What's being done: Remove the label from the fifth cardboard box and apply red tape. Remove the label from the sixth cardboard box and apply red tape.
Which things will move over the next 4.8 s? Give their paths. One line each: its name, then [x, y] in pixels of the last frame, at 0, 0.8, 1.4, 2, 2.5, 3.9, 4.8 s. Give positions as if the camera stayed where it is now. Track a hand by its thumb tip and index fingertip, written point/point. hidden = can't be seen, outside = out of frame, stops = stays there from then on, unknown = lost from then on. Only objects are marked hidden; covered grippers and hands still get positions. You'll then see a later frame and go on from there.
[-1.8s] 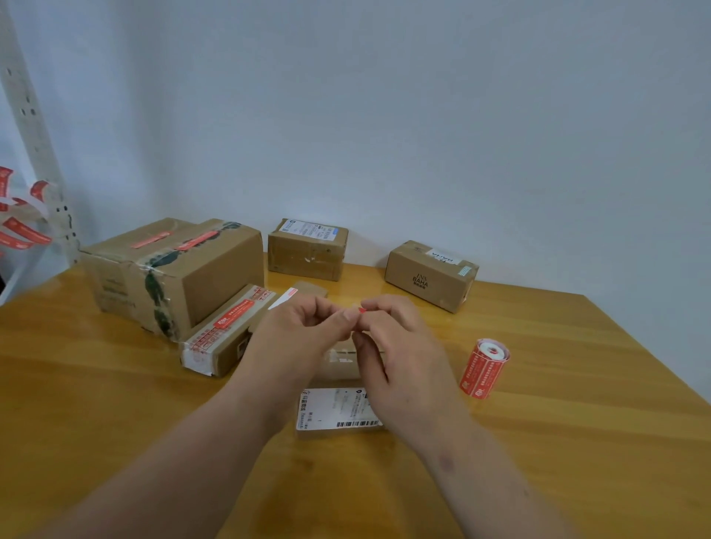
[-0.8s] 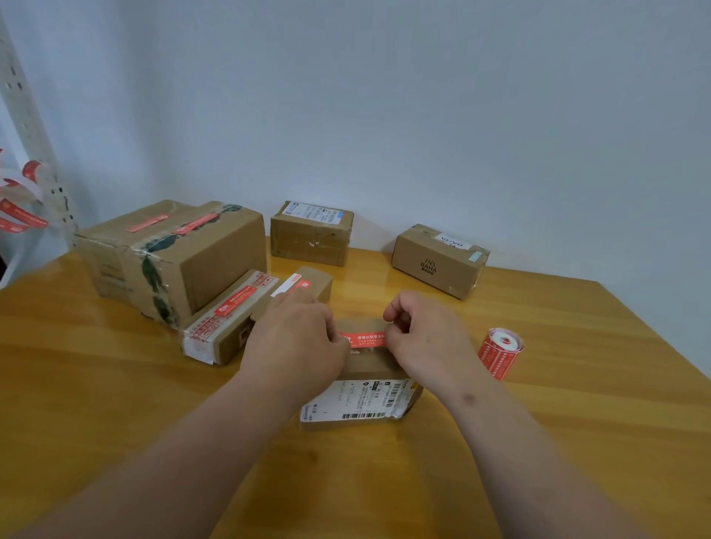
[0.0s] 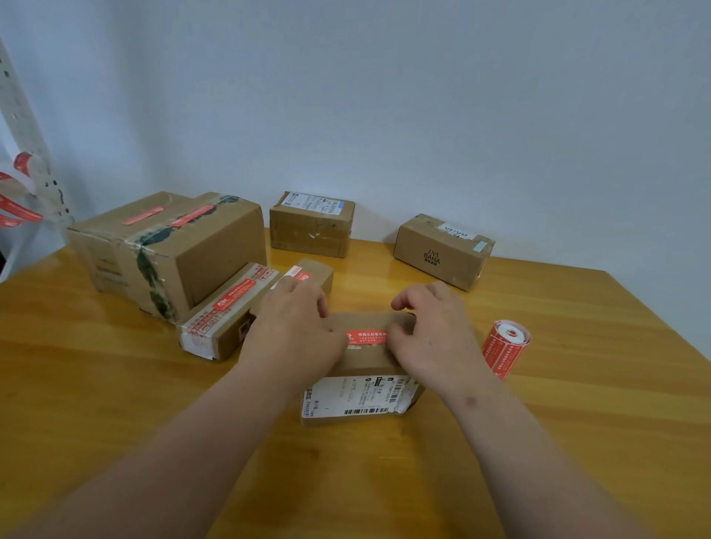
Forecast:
small cardboard box with white shipping label: [362, 368] [367, 369] [359, 372] [364, 309] [366, 239] [381, 243] [358, 261]
cardboard box printed BAHA: [443, 252] [443, 252] [443, 252] [443, 252] [443, 235] [463, 245] [401, 432]
red tape strip: [366, 337] [368, 339] [366, 342] [362, 294] [367, 231] hidden [361, 246]
red tape strip: hidden hidden hidden hidden hidden [488, 291] [440, 327]
left hand: [339, 325]/[332, 316] [340, 317]/[331, 305] [343, 327]/[326, 305] [372, 334]/[368, 297] [387, 256]/[371, 216] [414, 276]/[405, 215] [425, 449]/[377, 273]
right hand: [396, 318]/[390, 304] [394, 318]/[385, 307] [387, 328]/[378, 308] [381, 312]/[405, 279] [443, 257]/[456, 236] [455, 240]/[485, 224] [393, 385]/[388, 263]

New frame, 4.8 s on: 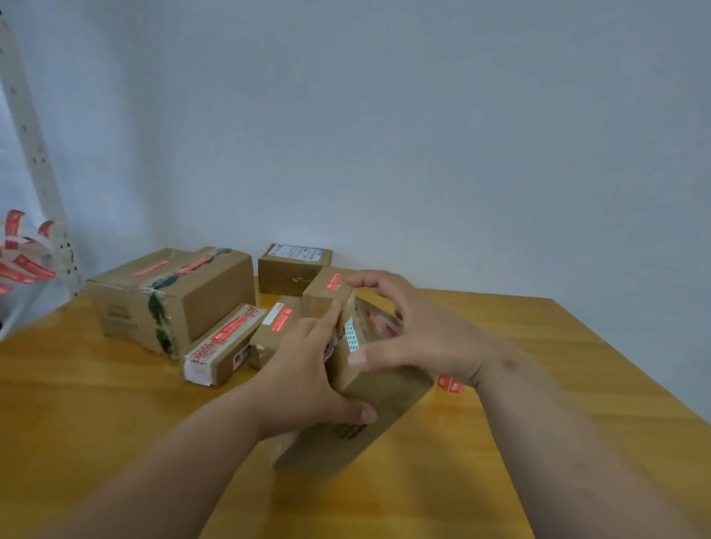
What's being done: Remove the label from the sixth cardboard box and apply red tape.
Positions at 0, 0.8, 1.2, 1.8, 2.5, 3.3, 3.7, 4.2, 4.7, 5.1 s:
cardboard box printed BAHA: [353, 389] [334, 339] [331, 347] [338, 343] [336, 366] [328, 362] [329, 364] [329, 364] [334, 363] [335, 363]
red tape strip: [382, 325] [364, 311] [364, 315] [365, 320] [353, 314] [334, 312] [333, 311] [329, 311] [342, 284] [349, 263]
left hand: [378, 417]/[341, 295] [369, 390]/[319, 284] [357, 390]/[325, 297] [361, 399]/[322, 292] [342, 382]/[323, 296] [344, 341]/[310, 289] [346, 349]/[313, 286] [348, 353]/[317, 287] stops
right hand: [347, 359]/[343, 281] [365, 303]/[366, 318] [374, 316]/[380, 334] [362, 317]/[350, 300] [379, 322]/[368, 312] [345, 336]/[347, 327] [337, 328]/[337, 328] [337, 310]/[338, 319] [358, 265]/[356, 275] [362, 237]/[362, 249]

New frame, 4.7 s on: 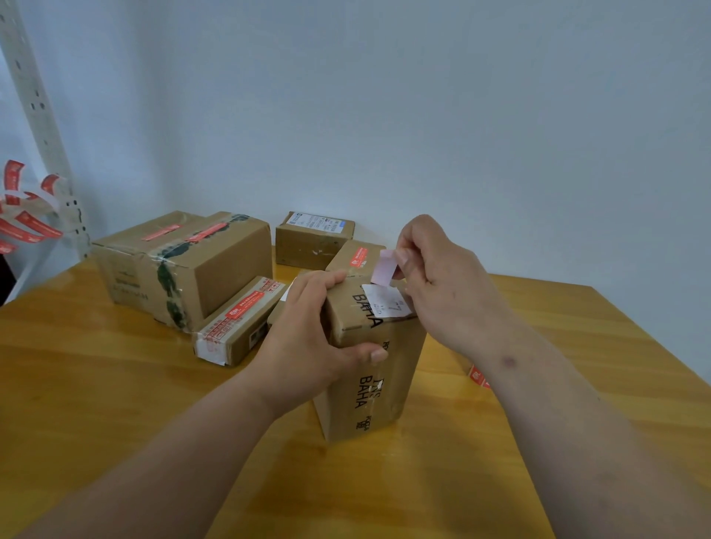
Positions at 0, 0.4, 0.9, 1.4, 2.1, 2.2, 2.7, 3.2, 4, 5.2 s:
cardboard box printed BAHA: [367, 358] [367, 357] [374, 342] [374, 391] stops
red tape strip: [384, 268] [395, 242] [433, 247] [409, 299] [375, 321] [379, 325] [374, 350] [375, 359] [375, 366] [375, 369]
left hand: [384, 352]/[350, 268] [385, 349]/[352, 267] [345, 299]/[304, 279] [327, 344]/[301, 337] [359, 319]/[366, 331] [359, 323]/[365, 335] [358, 337]/[355, 325] [364, 339]/[358, 322] [351, 348]/[342, 317] [353, 365]/[343, 318]
right hand: [404, 245]/[403, 258] [413, 210]/[412, 226] [472, 246]/[458, 251] [435, 289]/[424, 297] [380, 323]/[386, 319] [401, 306]/[408, 294] [406, 333]/[406, 326] [406, 347]/[404, 341] [417, 351]/[405, 343] [399, 373]/[396, 336]

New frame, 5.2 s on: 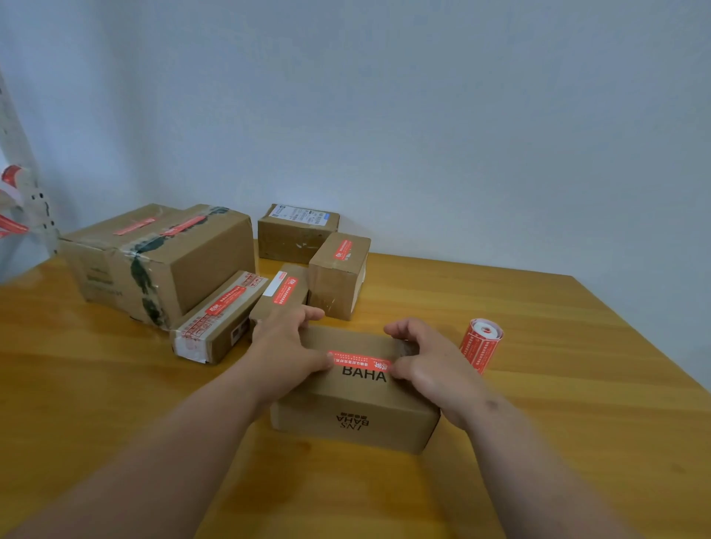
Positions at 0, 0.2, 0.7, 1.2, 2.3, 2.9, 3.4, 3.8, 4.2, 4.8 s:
cardboard box printed BAHA: [355, 389] [356, 387] [362, 352] [364, 339] [365, 306] [370, 313] stops
red tape strip: hidden hidden hidden hidden [372, 284] [379, 286] [385, 289] [387, 288] [388, 287] hidden
left hand: [338, 359]/[327, 312] [323, 356]/[304, 317] [296, 300]/[298, 306] [320, 321]/[310, 329] [403, 362]/[350, 238] [401, 368]/[359, 241] [406, 367]/[368, 244] stops
right hand: [384, 366]/[380, 329] [394, 344]/[410, 338] [439, 305]/[436, 306] [424, 305]/[423, 275] [381, 287]/[378, 294] [400, 311]/[403, 308] [399, 293]/[403, 300] [405, 318]/[410, 311] [404, 289]/[409, 301] [407, 294]/[400, 300]

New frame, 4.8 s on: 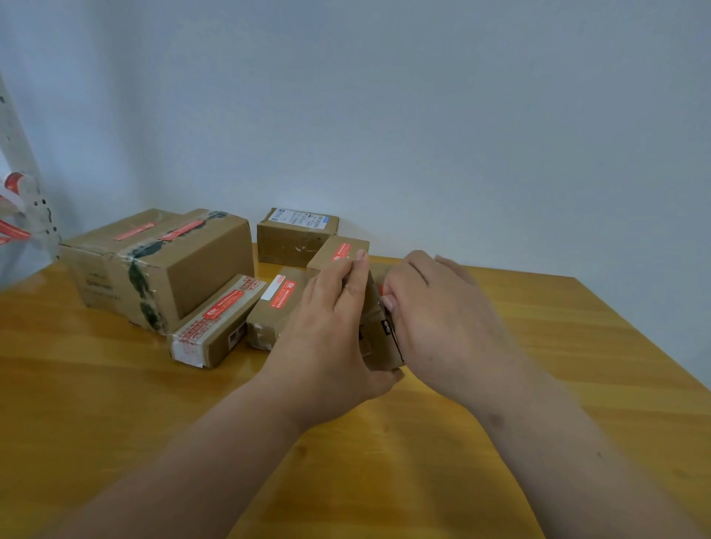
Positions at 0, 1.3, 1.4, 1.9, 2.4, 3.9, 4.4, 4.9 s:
cardboard box printed BAHA: [366, 319] [366, 314] [364, 314] [364, 313] [364, 314] [368, 313] [361, 354] [343, 346]
red tape strip: hidden [398, 294] [400, 286] [409, 285] [426, 283] [465, 268] [450, 281] [448, 283]
left hand: [406, 374]/[364, 250] [398, 368]/[353, 246] [397, 372]/[354, 246] [400, 374]/[355, 246] [399, 371]/[350, 243] [395, 369]/[337, 234] [347, 383]/[307, 280] [332, 368]/[286, 283]
right hand: [401, 297]/[394, 303] [411, 283]/[403, 293] [415, 278]/[408, 291] [429, 273]/[420, 286] [458, 270]/[439, 277] [506, 260]/[483, 256] [469, 282]/[457, 273] [468, 283]/[457, 272]

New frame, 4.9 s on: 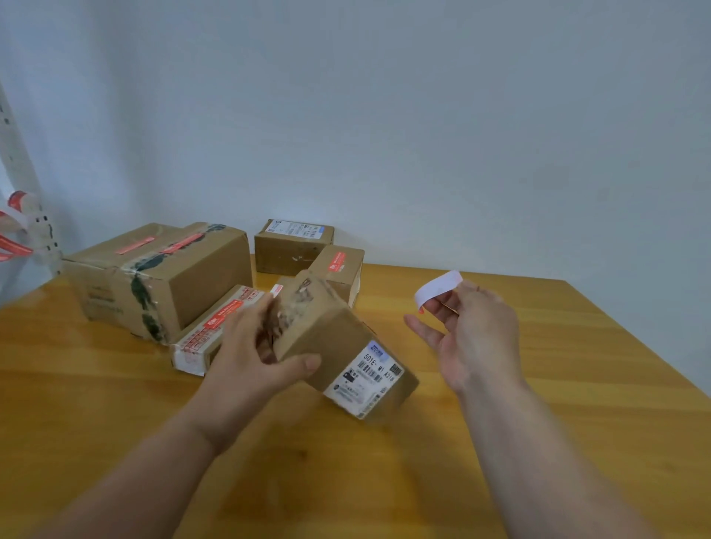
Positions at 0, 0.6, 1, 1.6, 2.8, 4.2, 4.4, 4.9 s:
cardboard box printed BAHA: [339, 349] [310, 405] [331, 411] [342, 406] stops
red tape strip: [438, 288] [443, 291] [383, 302] hidden [343, 355] [348, 369] stops
left hand: [329, 370]/[284, 291] [391, 433]/[372, 317] [313, 444]/[299, 335] [347, 301]/[349, 334] [329, 346]/[324, 320] [327, 361]/[316, 322] [326, 359]/[313, 333] [341, 359]/[314, 331]
right hand: [456, 287]/[446, 277] [468, 289]/[455, 284] [409, 289]/[393, 291] [340, 318]/[339, 331] [365, 333]/[368, 330] [374, 345]/[372, 331] [375, 345]/[370, 329] [358, 351]/[376, 329]

